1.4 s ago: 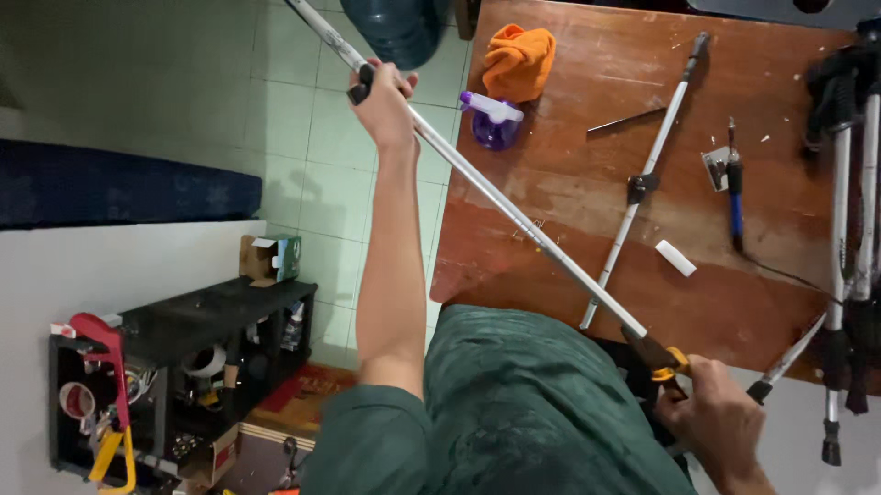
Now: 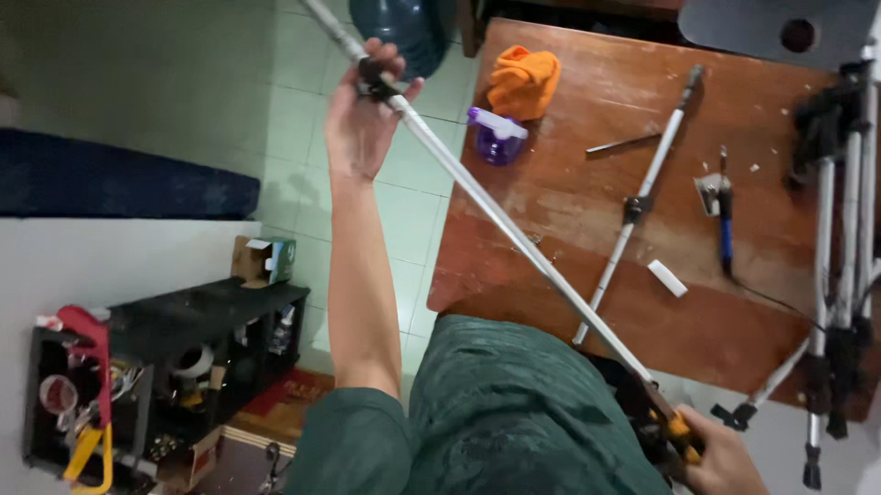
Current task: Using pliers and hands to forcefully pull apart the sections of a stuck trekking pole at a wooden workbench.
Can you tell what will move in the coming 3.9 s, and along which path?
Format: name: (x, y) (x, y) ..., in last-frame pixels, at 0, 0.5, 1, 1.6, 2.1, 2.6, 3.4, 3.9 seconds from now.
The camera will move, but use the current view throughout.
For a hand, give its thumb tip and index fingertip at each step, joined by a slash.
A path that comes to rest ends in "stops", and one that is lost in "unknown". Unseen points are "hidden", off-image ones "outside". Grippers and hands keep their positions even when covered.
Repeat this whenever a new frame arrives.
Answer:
upper trekking pole section with black grip and clamp: (339, 34) (158, 41) (296, 43) (494, 45) (469, 61) (504, 74) (471, 89) (434, 100)
silver inner trekking pole tube: (523, 242) (647, 266) (682, 200) (706, 194) (708, 193) (616, 164) (590, 163) (592, 163)
yellow and black pliers: (679, 432) (709, 413) (733, 398) (682, 366) (672, 362) (616, 335) (575, 323) (568, 334)
left hand: (345, 87)/(372, 49) (148, 31)/(196, 52) (334, 54)/(341, 81) (524, 106)/(493, 104) (517, 156)/(497, 133) (505, 172)/(498, 127) (498, 171)/(482, 174) (476, 179)/(460, 150)
right hand: (659, 458)/(654, 421) (801, 434)/(797, 423) (714, 420)/(731, 399) (661, 375)/(679, 384) (654, 373)/(668, 375) (600, 358)/(605, 345) (556, 345)/(570, 332) (555, 375)/(544, 343)

